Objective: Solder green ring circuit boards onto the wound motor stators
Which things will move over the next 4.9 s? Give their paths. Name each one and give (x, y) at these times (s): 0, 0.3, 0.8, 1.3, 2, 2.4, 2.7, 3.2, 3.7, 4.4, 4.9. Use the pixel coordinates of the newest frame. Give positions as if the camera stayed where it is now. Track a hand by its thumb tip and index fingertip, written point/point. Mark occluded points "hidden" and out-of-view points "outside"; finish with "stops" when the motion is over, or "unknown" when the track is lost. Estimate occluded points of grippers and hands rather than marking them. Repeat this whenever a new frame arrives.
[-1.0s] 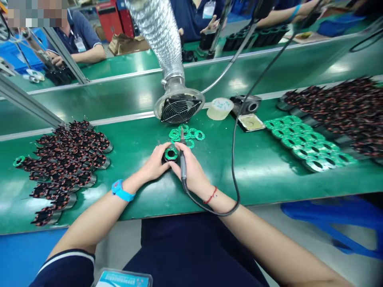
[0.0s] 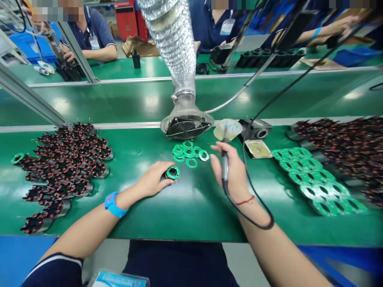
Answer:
soldering iron: (225, 163) (239, 154) (245, 158) (255, 164) (190, 176) (192, 177) (195, 175) (205, 168) (192, 174) (232, 197) (231, 200)
stator with green ring board: (172, 173) (150, 135) (150, 113) (130, 114) stops
wound motor stator: hidden hidden hidden (115, 163) (164, 172) (169, 175) (172, 174) (159, 170) (162, 175) (169, 175) (170, 177)
green ring circuit board: (191, 163) (191, 163) (191, 163) (191, 163) hidden hidden hidden (193, 162) (180, 171) (183, 169) (183, 169)
left hand: (172, 184)/(174, 167) (152, 143)/(147, 135) (147, 115)/(135, 108) (119, 167)/(118, 164) (161, 182)/(165, 167) (170, 184)/(170, 167) (171, 176)/(174, 167) (161, 173)/(163, 162) (166, 183)/(169, 170) (172, 184)/(176, 169) (172, 183)/(177, 170)
right hand: (210, 158)/(214, 146) (224, 144)/(226, 136) unknown

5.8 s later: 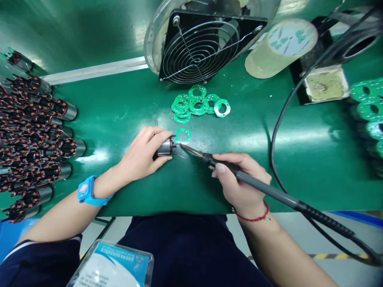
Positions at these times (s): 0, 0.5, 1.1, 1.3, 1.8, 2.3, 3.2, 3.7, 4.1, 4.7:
soldering iron: (254, 182) (255, 178) (252, 177) (250, 176) (243, 181) (234, 177) (234, 167) (209, 169) (186, 161) (227, 162)
wound motor stator: (166, 147) (166, 145) (165, 143) (165, 141) (165, 141) (167, 142) (169, 152) (167, 154) (170, 153) (185, 157)
green ring circuit board: (183, 136) (183, 136) (183, 136) (183, 136) (183, 136) (183, 136) (188, 149) (177, 156) (190, 156) (209, 156)
left hand: (170, 155)/(174, 135) (170, 154)/(174, 134) (170, 152)/(173, 131) (170, 151)/(172, 130) (168, 149)/(172, 130) (168, 149)/(173, 130) (175, 166)/(179, 144) (162, 150)/(163, 153) (157, 156)/(161, 150) (177, 165)/(170, 162)
right hand: (213, 163)/(211, 158) (214, 161)/(213, 156) (212, 160)/(212, 153) (212, 160)/(213, 151) (207, 163)/(207, 156) (209, 162)/(213, 150) (200, 148)/(209, 129) (186, 153)/(189, 139) (166, 159)/(173, 139) (199, 163)/(205, 137)

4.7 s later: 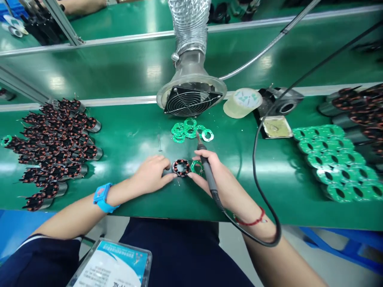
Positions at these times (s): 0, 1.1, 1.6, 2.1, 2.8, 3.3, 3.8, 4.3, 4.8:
soldering iron: (208, 171) (191, 162) (204, 166) (211, 167) (202, 166) (205, 166) (205, 173) (247, 178) (245, 181)
wound motor stator: (180, 168) (182, 161) (186, 163) (189, 162) stops
green ring circuit board: (197, 167) (182, 157) (185, 158) (188, 159) (186, 160) (188, 158) stops
left hand: (173, 174)/(168, 171) (179, 167)/(181, 153) (189, 164)/(187, 152) (195, 165)/(192, 153) (179, 170)/(183, 148) (176, 158)/(181, 157) (183, 156)/(181, 158) (178, 155)/(176, 157) (177, 155)/(177, 158)
right hand: (189, 172)/(194, 153) (182, 162)/(181, 149) (197, 166)/(191, 150) (198, 163)/(198, 151) (192, 167)/(185, 151) (190, 168)/(189, 151) (191, 172)/(187, 158) (220, 173)/(212, 164) (218, 177)/(215, 167)

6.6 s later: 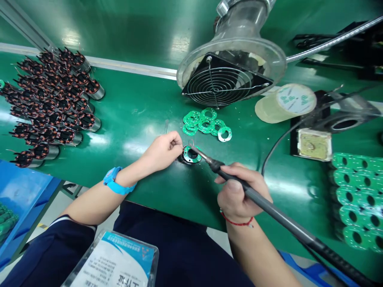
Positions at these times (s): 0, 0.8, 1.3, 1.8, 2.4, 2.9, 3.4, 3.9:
soldering iron: (257, 198) (204, 169) (217, 163) (211, 173) (263, 200) (239, 181) (222, 167) (214, 170)
wound motor stator: (190, 155) (191, 155) (193, 154) (193, 157) (199, 156) (199, 154) (201, 153) (202, 152)
green ring circuit board: (192, 155) (193, 153) (196, 152) (196, 155) (202, 155) (202, 153) (204, 152) (204, 150)
left hand: (179, 148)/(179, 149) (177, 148)/(177, 149) (180, 151)/(183, 154) (189, 151)/(186, 151) (184, 145)/(185, 150) (185, 146)/(185, 150) (191, 166)/(201, 141) (192, 161)/(199, 143)
right hand: (223, 179)/(217, 168) (190, 166)/(189, 144) (192, 163)/(207, 138) (194, 162)/(196, 147) (228, 182)/(220, 169) unknown

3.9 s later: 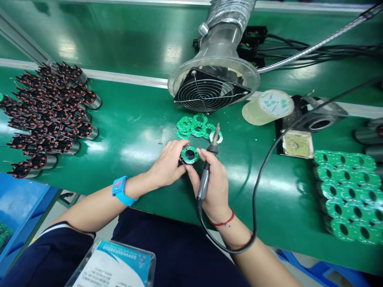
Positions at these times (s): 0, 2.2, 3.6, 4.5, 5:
soldering iron: (206, 171) hidden (192, 169) (247, 193) (250, 200)
wound motor stator: (189, 156) (124, 43) stops
green ring circuit board: (190, 155) (122, 36) stops
wound motor stator: hidden (89, 104) (170, 161) (172, 154) (176, 152)
left hand: (187, 164)/(192, 146) (99, 104)/(91, 100) (171, 171)/(177, 154) (173, 163)/(180, 146) (178, 161)/(182, 145)

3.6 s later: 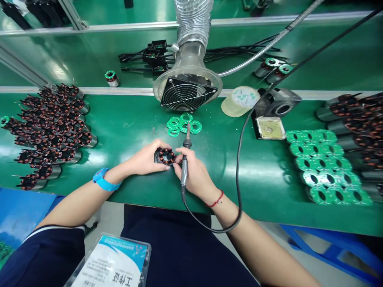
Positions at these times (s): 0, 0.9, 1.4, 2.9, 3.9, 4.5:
soldering iron: (185, 161) (230, 172) (236, 180) (209, 164) (195, 152) (188, 156)
wound motor stator: (165, 157) (166, 151) (170, 149) (169, 155) (171, 153) (168, 150)
green ring circuit board: hidden (186, 151) (186, 151) (187, 150) (183, 149) (176, 148)
left hand: (167, 166)/(170, 150) (168, 159)/(172, 144) (172, 157)/(174, 143) (175, 163)/(174, 149) (167, 156)/(174, 148) (171, 157)/(175, 144)
right hand: (175, 165)/(174, 152) (202, 160)/(200, 151) (206, 167)/(206, 165) (190, 155)/(196, 142) (179, 156)/(182, 135) (176, 156)/(176, 142)

